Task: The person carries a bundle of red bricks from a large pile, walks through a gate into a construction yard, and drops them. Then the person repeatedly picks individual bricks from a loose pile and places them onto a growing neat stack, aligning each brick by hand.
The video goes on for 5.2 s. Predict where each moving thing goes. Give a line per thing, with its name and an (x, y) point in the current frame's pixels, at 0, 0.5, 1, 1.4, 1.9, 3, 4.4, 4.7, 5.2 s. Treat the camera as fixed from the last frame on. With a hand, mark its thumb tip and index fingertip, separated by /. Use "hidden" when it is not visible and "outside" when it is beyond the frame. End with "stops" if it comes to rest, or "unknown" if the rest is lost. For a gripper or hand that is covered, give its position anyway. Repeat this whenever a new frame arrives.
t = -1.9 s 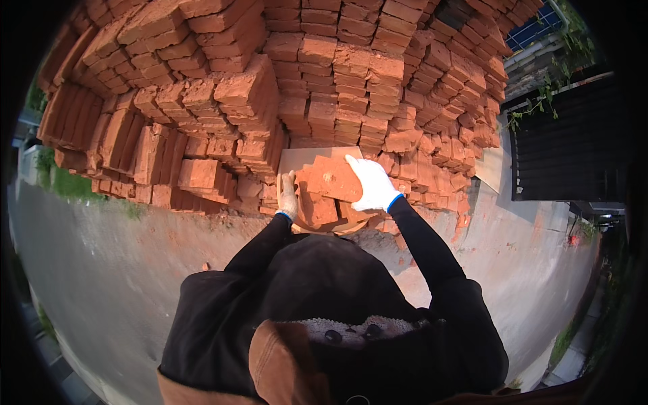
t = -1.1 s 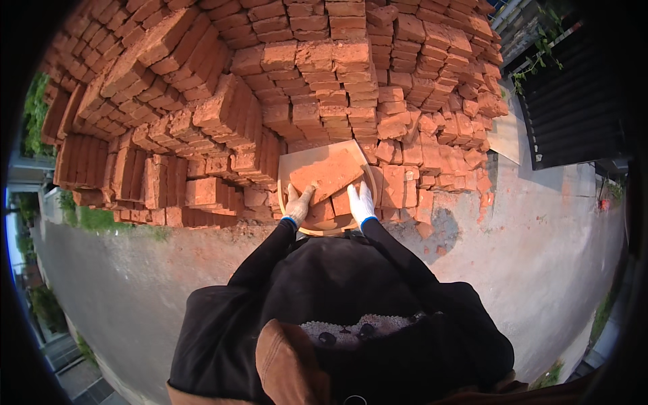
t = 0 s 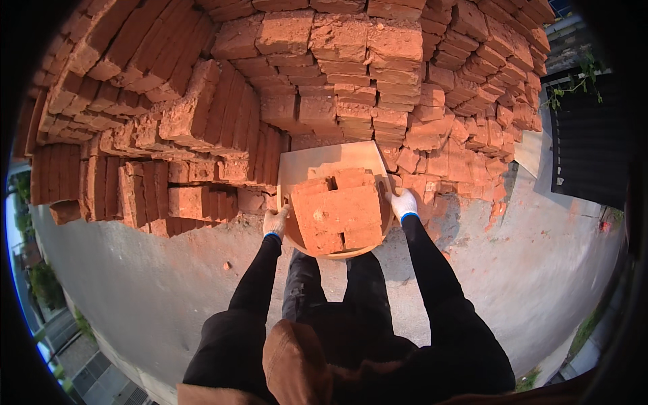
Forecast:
orange plastic scoop: (333, 199) (332, 202) (342, 227) (372, 252) (425, 321) (511, 321) (589, 206) (599, 188) (604, 163)
bundle of red bricks: (336, 211) (336, 212) (344, 247) (370, 285) (412, 336) (510, 328) (594, 217) (604, 200) (610, 170)
red brick with pale spot: (338, 211) (338, 219) (338, 269) (350, 294) (412, 323) (510, 324) (590, 209) (600, 195) (606, 165)
left hand: (287, 205)/(280, 210) (285, 191)/(288, 198) (300, 224)/(303, 231) (334, 235)/(332, 241) (427, 298)/(417, 298) (527, 307)/(520, 305) (589, 204)/(586, 199) (604, 182)/(599, 185) (609, 152)/(606, 157)
right hand: (385, 193)/(395, 191) (378, 178)/(374, 189) (385, 223)/(384, 233) (412, 281)/(407, 278) (433, 349)/(428, 340) (509, 340)/(502, 336) (597, 212)/(592, 211) (602, 192)/(600, 189) (608, 167)/(604, 169)

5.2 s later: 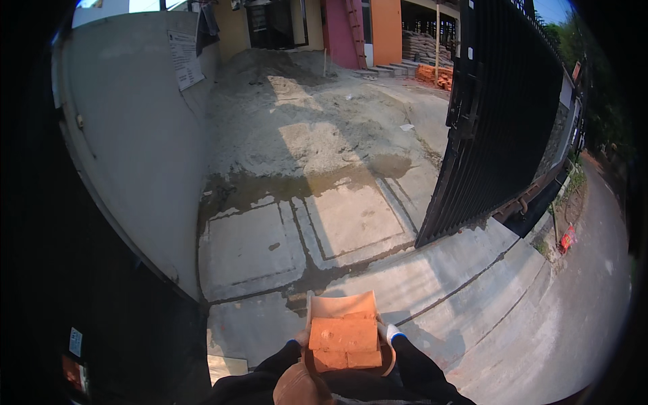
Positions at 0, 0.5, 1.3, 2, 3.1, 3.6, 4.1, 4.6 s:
orange plastic scoop: (345, 332) (346, 270) (345, 186) (382, 152) (410, 106) (402, 91) (394, 80) (398, 74)
bundle of red bricks: (344, 342) (357, 280) (344, 194) (381, 157) (412, 109) (401, 92) (397, 82) (398, 75)
red brick with pale spot: (343, 335) (357, 275) (341, 190) (381, 156) (413, 108) (400, 92) (398, 82) (398, 75)
left hand: (314, 321)/(323, 330) (311, 256)/(316, 269) (323, 174)/(327, 190) (362, 141)/(365, 149) (399, 93)/(396, 102) (391, 81)/(390, 87) (384, 71)/(384, 76) (389, 66)/(390, 72)
right hand: (371, 323)/(376, 327) (378, 262)/(370, 267) (365, 179)/(367, 192) (403, 149)/(404, 157) (427, 113)/(422, 114) (413, 94)/(414, 98) (405, 84)/(402, 86) (409, 77)/(409, 80)

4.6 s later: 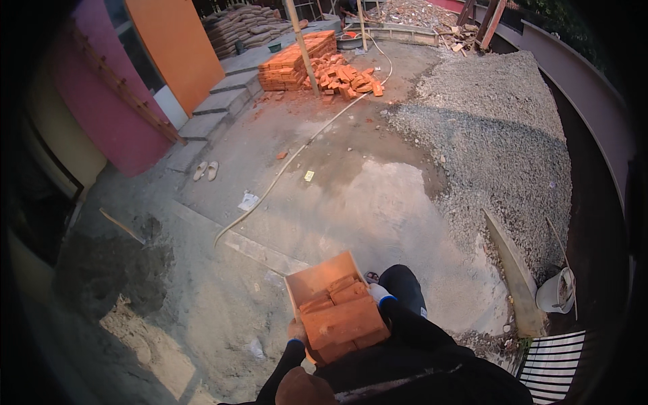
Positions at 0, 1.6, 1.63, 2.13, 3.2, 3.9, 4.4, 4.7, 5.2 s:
orange plastic scoop: (332, 307) (317, 124) (316, 121) (321, 94) (317, 60) (326, 81) (332, 88) (327, 81) (326, 76)
bundle of red bricks: (341, 320) (322, 165) (322, 162) (334, 127) (323, 88) (329, 98) (333, 99) (325, 93) (330, 89)
red brick with pale spot: (342, 323) (319, 136) (318, 133) (327, 100) (321, 67) (328, 82) (331, 81) (327, 70) hidden
left hand: (294, 308)/(304, 314) (293, 125)/(292, 138) (293, 120)/(293, 133) (300, 91)/(300, 100) (304, 54)/(301, 64) (311, 71)/(312, 78) (316, 82)/(317, 88) (311, 78)/(313, 80) (309, 69)/(312, 71)
right hand: (361, 289)/(362, 291) (339, 124)/(342, 135) (339, 121)/(341, 131) (339, 98)/(336, 102) (332, 69)/(330, 73) (337, 87)/(340, 91) (343, 86)/(345, 89) (338, 79)/(339, 86) (341, 78)/(342, 80)

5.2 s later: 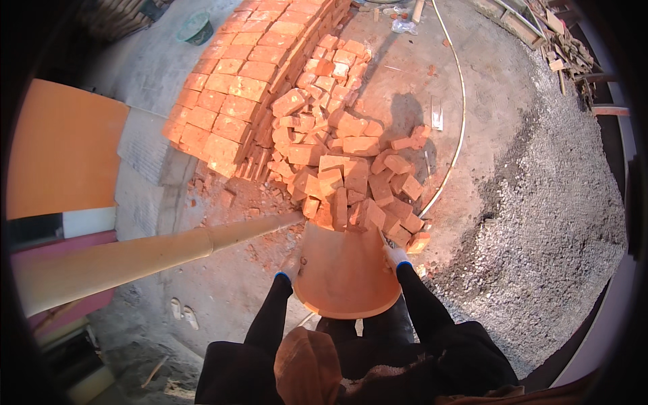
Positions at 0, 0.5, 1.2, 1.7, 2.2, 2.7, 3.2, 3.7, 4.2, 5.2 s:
orange plastic scoop: (345, 268) (307, 276) (236, 326) (248, 331) (257, 335) (264, 337) stops
red brick: hidden hidden hidden hidden hidden hidden hidden (343, 128) (343, 128) (353, 86)
left hand: (298, 242)/(307, 254) (261, 283)/(269, 286) (253, 295)/(253, 298) (390, 278)/(390, 278) (407, 258)/(400, 258) (452, 187)/(442, 199) (440, 149)/(432, 156) (430, 158)/(429, 170) (408, 100)/(413, 119) (397, 78)/(397, 97)
right hand: (383, 243)/(383, 247) (359, 242)/(366, 244) (394, 264)/(397, 265) (441, 276)/(439, 276) (491, 298)/(488, 305) (527, 236)/(527, 234) (521, 150)/(518, 156) (448, 43)/(449, 43) (389, 31)/(396, 35) (353, 85)/(353, 87)

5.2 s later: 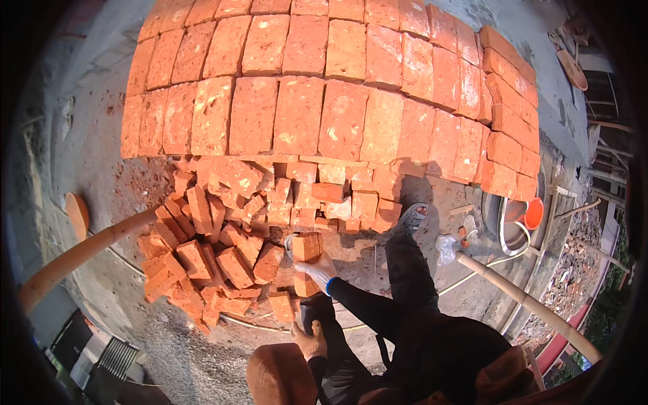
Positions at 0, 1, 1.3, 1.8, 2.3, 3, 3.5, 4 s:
red brick: (307, 249) (454, 31) (455, 31) (467, 29) stops
red brick: (268, 261) (268, 261) (268, 261) (268, 261) (268, 261) (250, 258) (278, 273) (444, 154)
red brick: (235, 267) (235, 267) (235, 267) (235, 267) (235, 267) (203, 279) (201, 304) (332, 144)
left hand: (316, 322)/(291, 321) (350, 74)/(317, 67) (348, 75)/(318, 66) (353, 77)/(317, 69) (363, 69)/(331, 63) (211, 286)/(193, 293) (194, 314)/(196, 316) (311, 153)/(313, 159)
right hand: (295, 265)/(302, 252) (468, 48)/(462, 19) (470, 49)/(462, 24) (438, 85)/(448, 51) (386, 114)/(383, 88) (241, 259)/(236, 233) (277, 281)/(282, 269) (474, 168)/(469, 163)

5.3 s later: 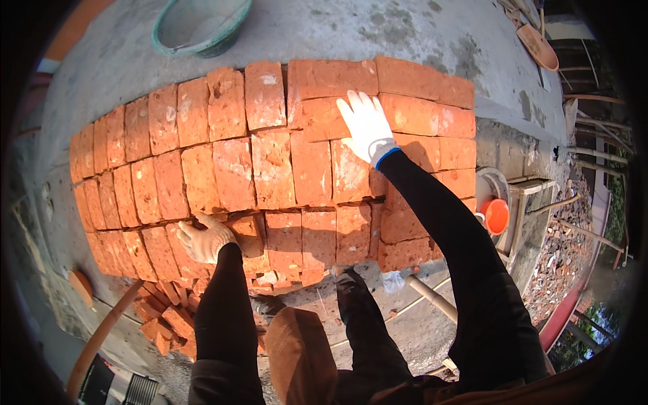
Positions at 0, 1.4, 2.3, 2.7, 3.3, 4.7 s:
red brick: (231, 235) (231, 242) (332, 163) (338, 165) (260, 225) hidden
left hand: (197, 213)/(179, 222) (177, 250)/(165, 247) (182, 243)/(166, 250) (184, 243)/(167, 250) (195, 235)/(172, 244) (193, 326)/(191, 332)
right hand: (343, 136)/(341, 97) (236, 243)/(222, 218) (322, 184)/(321, 141) (321, 178)/(328, 139) (175, 231)/(171, 199) (144, 201)/(153, 176)

